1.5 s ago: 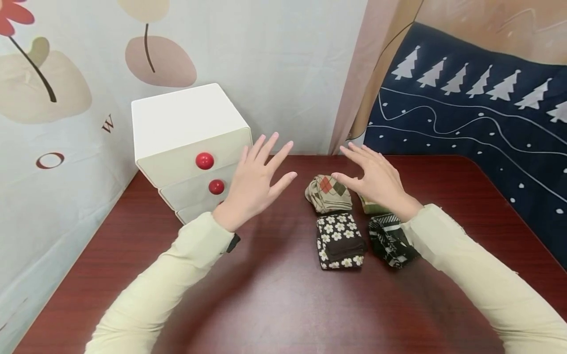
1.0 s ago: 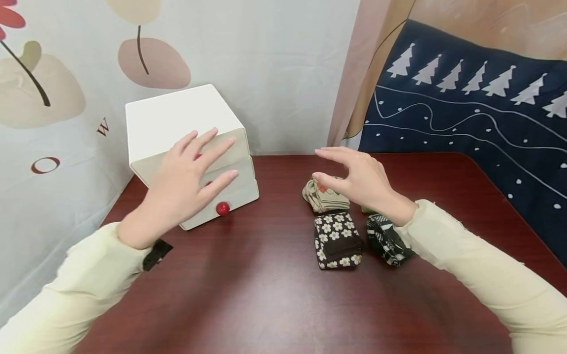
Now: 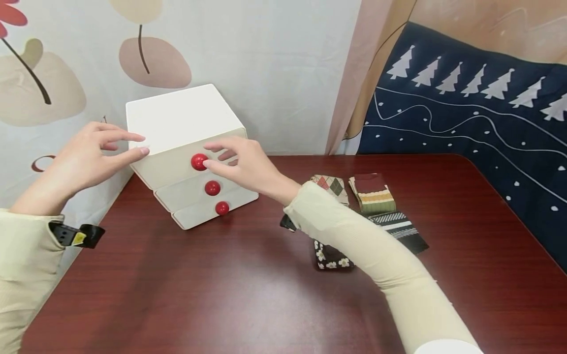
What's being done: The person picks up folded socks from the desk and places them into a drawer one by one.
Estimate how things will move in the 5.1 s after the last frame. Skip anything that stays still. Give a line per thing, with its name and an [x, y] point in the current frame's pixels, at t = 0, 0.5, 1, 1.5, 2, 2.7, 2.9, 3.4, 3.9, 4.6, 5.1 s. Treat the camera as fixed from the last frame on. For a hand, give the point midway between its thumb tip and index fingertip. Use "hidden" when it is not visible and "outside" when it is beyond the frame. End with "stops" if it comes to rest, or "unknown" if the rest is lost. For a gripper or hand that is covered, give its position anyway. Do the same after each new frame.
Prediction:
top white drawer with red knob: [198, 159] [198, 160] [201, 166] [211, 195] [217, 211] [220, 215] stops
black and white striped socks: [400, 233] [400, 233] [400, 233] [400, 233] [400, 233] [400, 233] [400, 233] [400, 233] [400, 233] [394, 248] [393, 248]
right hand: [196, 157] [185, 164] [190, 173] [204, 205] [211, 223] [231, 230] [282, 215] [373, 210] [389, 217] [387, 227] [388, 226]

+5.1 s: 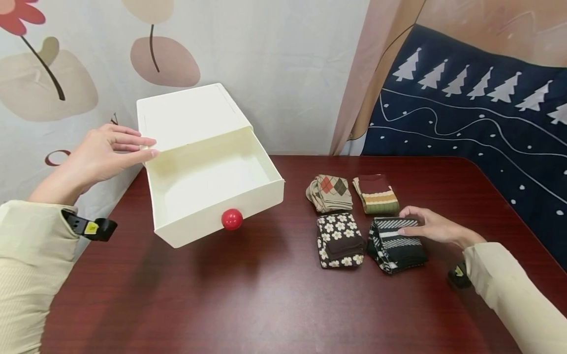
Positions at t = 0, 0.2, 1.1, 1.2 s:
black and white striped socks: [396, 244] [396, 243] [401, 229] [398, 225]
right hand: [391, 226] [390, 225] [396, 203] [392, 195]

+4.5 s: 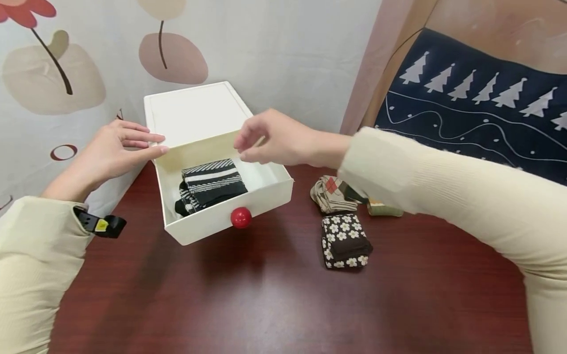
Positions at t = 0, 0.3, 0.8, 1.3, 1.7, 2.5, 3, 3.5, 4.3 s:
brown floral socks: [346, 242] [346, 242] [346, 242] [346, 242] [346, 242] [345, 241] [346, 243] [352, 240] [337, 172]
right hand: [230, 155] [276, 160] [353, 176] [349, 211] [341, 220] [339, 224] [339, 228] [347, 224] [332, 150]

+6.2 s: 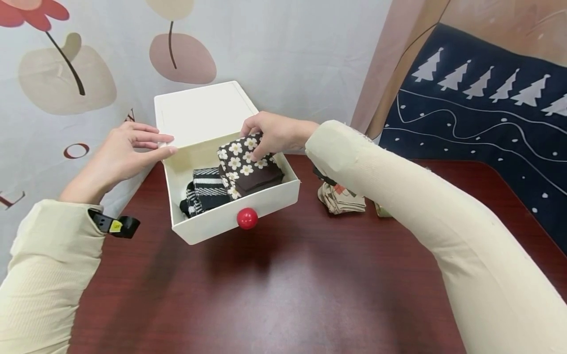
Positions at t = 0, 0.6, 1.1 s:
right hand: [239, 152] [236, 145] [241, 139]

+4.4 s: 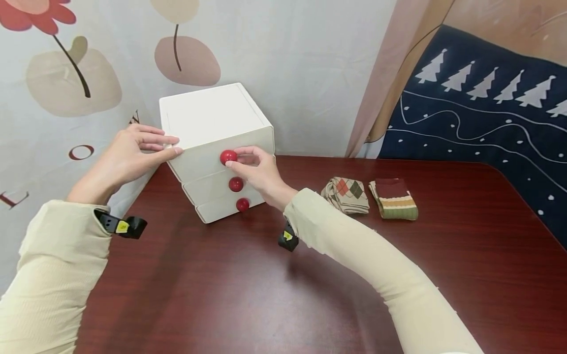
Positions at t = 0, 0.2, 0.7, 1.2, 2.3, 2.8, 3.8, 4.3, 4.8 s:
middle white drawer with red knob: [232, 182] [232, 182] [232, 183] [237, 193] [254, 239] stops
right hand: [222, 160] [228, 176] [225, 184] [230, 196] [250, 246] [253, 251] [373, 177] [394, 170] [387, 180]

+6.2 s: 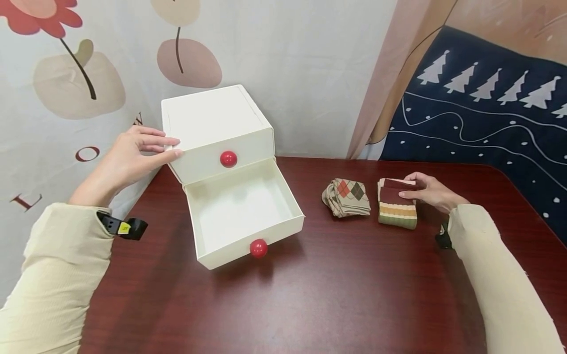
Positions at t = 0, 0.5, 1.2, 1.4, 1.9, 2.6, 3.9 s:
maroon, yellow and green striped socks: [398, 204] [396, 193] [330, 171] [298, 177] [239, 197] [218, 218] [222, 219]
right hand: [393, 189] [395, 177] [328, 151] [291, 155] [228, 175] [212, 203] [267, 160]

